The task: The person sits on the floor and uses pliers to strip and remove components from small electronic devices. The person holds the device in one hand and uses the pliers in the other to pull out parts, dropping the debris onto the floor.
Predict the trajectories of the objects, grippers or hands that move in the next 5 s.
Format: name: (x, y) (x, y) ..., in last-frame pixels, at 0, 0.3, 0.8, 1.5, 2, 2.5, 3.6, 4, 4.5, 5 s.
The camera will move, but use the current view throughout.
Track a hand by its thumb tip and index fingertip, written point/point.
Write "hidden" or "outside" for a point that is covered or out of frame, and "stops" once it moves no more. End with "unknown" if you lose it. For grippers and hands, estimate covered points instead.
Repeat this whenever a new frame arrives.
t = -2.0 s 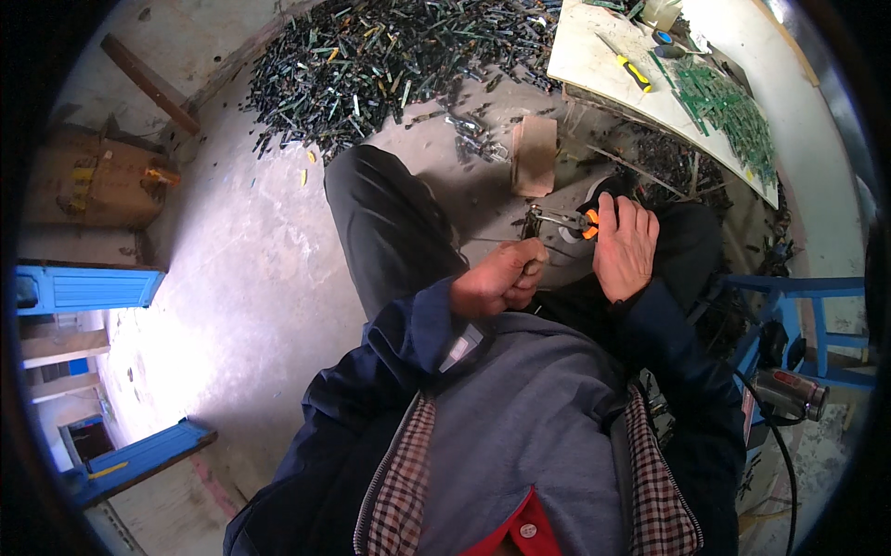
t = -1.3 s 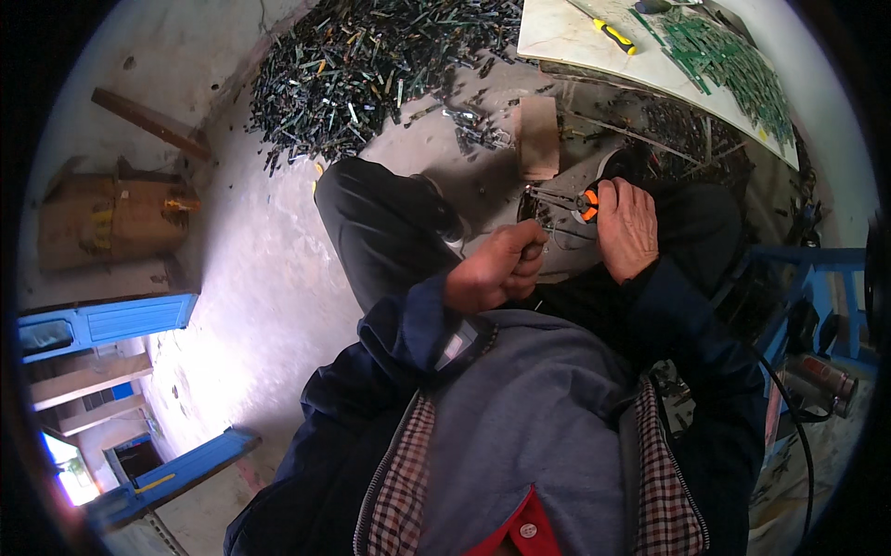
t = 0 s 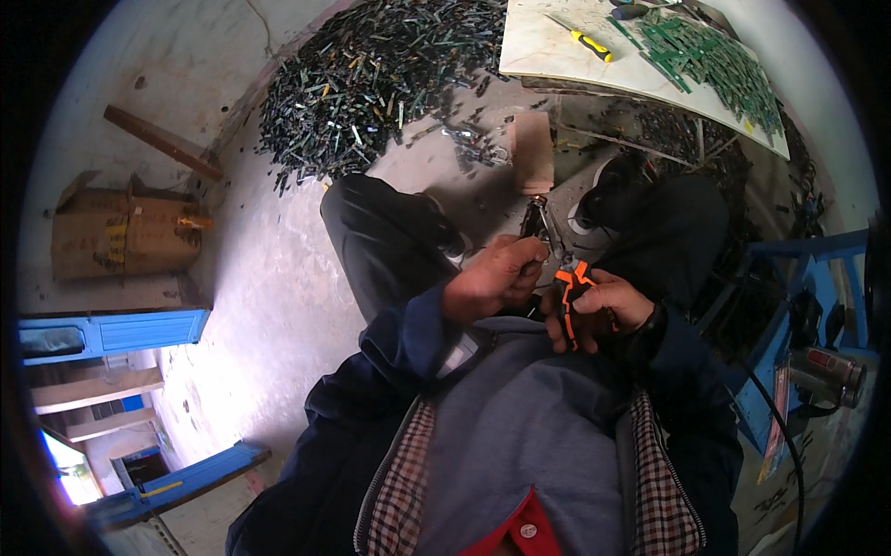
orange-handled needle-nose pliers: (572, 272) (574, 275) (574, 274) (574, 268) (580, 269) (569, 272) (573, 269) (566, 261) (581, 260) (581, 234)
narrow black electronic strip: (530, 229) (533, 230) (534, 231) (536, 228) (535, 231) (530, 230) (521, 242) (512, 245) (524, 244) (523, 219)
left hand: (542, 254)/(517, 269) (543, 254)/(524, 273) (539, 285)/(529, 277) (533, 275)/(539, 269) (538, 273)/(541, 269) (534, 276)/(530, 273) (527, 286)/(526, 278) (526, 268)/(518, 276) (535, 270)/(503, 282) (539, 241)/(509, 261)
right hand: (582, 303)/(551, 304) (584, 305)/(551, 309) (582, 299)/(552, 313) (573, 294)/(561, 302) (585, 297)/(564, 302) (580, 298)/(550, 309) (564, 285)/(567, 293) (571, 278)/(580, 262) (583, 271)/(588, 255) (580, 249)/(582, 232)

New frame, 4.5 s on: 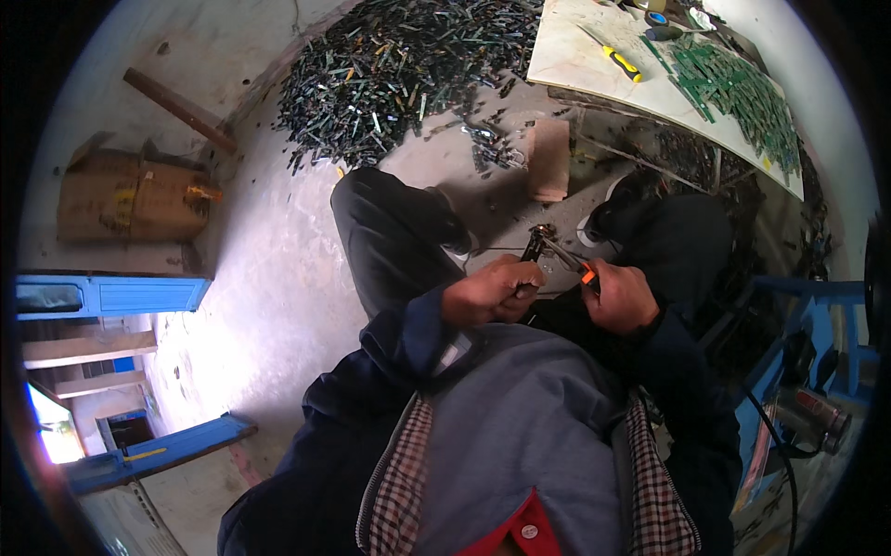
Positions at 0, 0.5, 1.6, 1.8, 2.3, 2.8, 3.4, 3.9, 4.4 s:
orange-handled needle-nose pliers: (586, 274) (589, 249) (598, 55) (573, 78) (562, 89) (560, 85) stops
narrow black electronic strip: (532, 253) (534, 229) (532, 56) (516, 58) (525, 59) (519, 64) (527, 66) stops
left hand: (540, 280)/(508, 288) (548, 252)/(516, 269) (548, 69)/(530, 80) (531, 70)/(516, 81) (538, 72)/(526, 85) (524, 53)/(528, 80) (519, 48)/(537, 85) (521, 53)/(530, 84) (521, 53)/(527, 84)
right hand: (587, 285)/(593, 270) (586, 264)/(590, 247) (582, 66)/(581, 76) (568, 87)/(560, 98) (564, 101)/(556, 112) (562, 98)/(551, 106) stops

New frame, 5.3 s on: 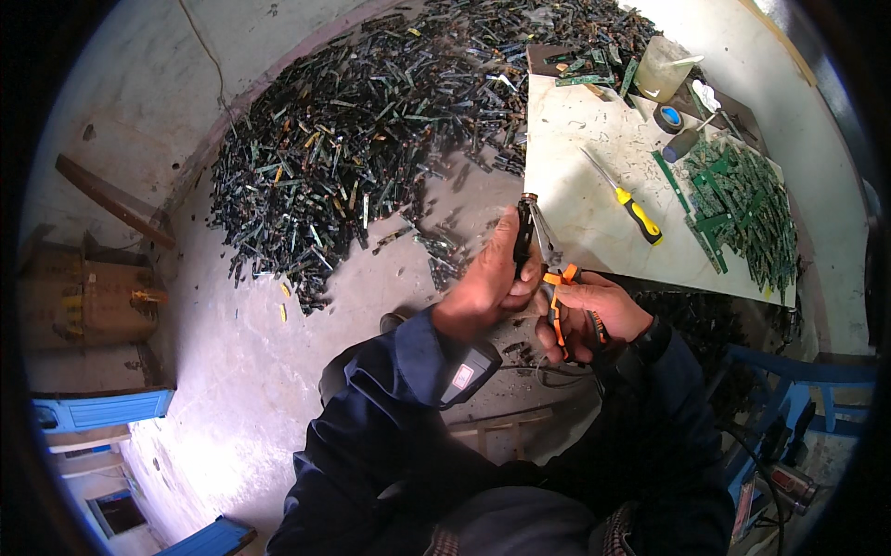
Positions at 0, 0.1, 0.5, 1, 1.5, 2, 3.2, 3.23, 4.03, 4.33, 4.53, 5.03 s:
orange-handled needle-nose pliers: (558, 274) (560, 273) (565, 273) (558, 283) (575, 273) (564, 281) (565, 278) (566, 277) (571, 281) (571, 273) (566, 280) (549, 312)
left hand: (509, 209)/(523, 274) (510, 209)/(525, 275) (509, 213)/(520, 277) (502, 216)/(500, 283) (508, 210)/(510, 279) (501, 200)/(508, 265) (514, 207)/(522, 278) (514, 207)/(522, 278) (513, 204)/(514, 278) (507, 206)/(507, 277) (509, 206)/(505, 277) (518, 212)/(513, 284)
right hand: (560, 285)/(545, 304) (561, 283)/(548, 304) (548, 289)/(559, 291) (548, 303)/(549, 319) (565, 287)/(571, 293) (563, 295)/(546, 317) (567, 282)/(552, 313) (567, 282)/(552, 312) (575, 293)/(561, 318) (560, 284)/(573, 292) (560, 297)/(557, 322) (560, 309)/(544, 346)

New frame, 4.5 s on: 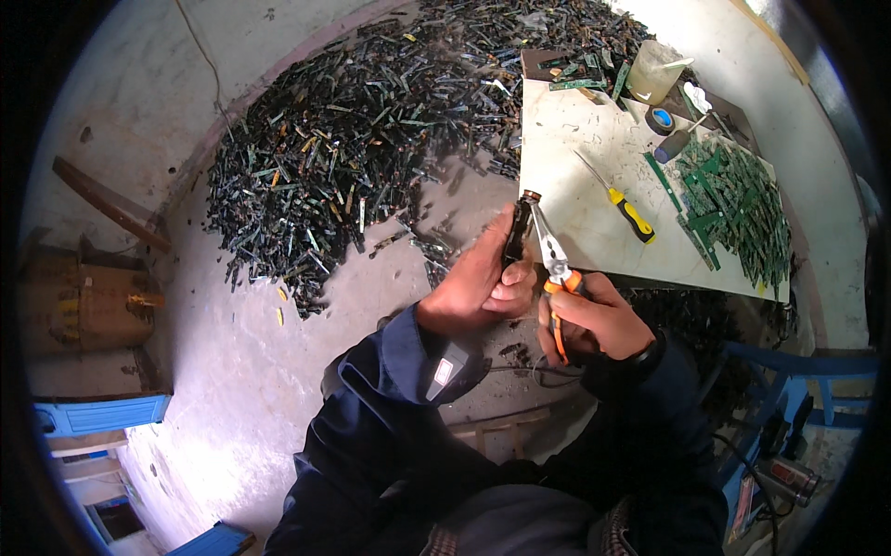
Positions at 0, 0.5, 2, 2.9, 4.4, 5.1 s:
orange-handled needle-nose pliers: (561, 278) (546, 309) (560, 277) (566, 270) (556, 278) (557, 275)
right hand: (556, 294)/(554, 319) (557, 306)/(542, 343) (566, 283)/(545, 314) (554, 286)/(567, 285) (557, 285)/(532, 312) (554, 284)/(541, 313)

